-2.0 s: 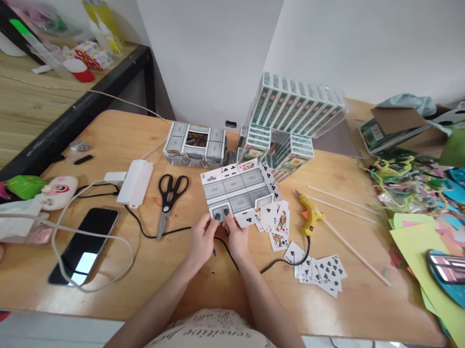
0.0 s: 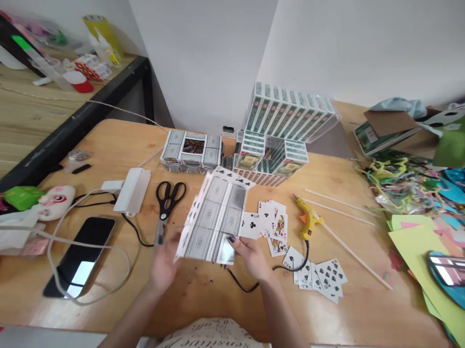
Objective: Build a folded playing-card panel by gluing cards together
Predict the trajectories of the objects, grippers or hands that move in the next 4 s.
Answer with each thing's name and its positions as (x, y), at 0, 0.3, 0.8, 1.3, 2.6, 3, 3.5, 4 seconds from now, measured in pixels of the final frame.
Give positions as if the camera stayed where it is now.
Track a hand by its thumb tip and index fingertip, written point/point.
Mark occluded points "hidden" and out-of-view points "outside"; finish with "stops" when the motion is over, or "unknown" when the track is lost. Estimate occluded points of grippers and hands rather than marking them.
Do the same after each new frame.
glued playing-card panel: (216, 216) (194, 230) (203, 227) (190, 212) (191, 209) (188, 208) (183, 206) (182, 201)
ace of clubs playing card: (267, 216) (267, 216) (267, 216) (268, 211) (248, 210) (240, 217) (237, 219) (237, 214)
left hand: (168, 232)/(187, 233) (165, 209)/(183, 209) (189, 220)/(190, 217) (182, 216)/(178, 207) (183, 217)/(182, 207) (181, 215)/(177, 205) (177, 210)/(170, 202) (180, 206)/(171, 195)
right hand: (230, 237)/(229, 252) (218, 240)/(219, 234) (236, 225)/(232, 235) (261, 215)/(274, 206) (238, 217)/(232, 224) (229, 224)/(227, 234) (229, 230)/(226, 236) (228, 223)/(226, 228)

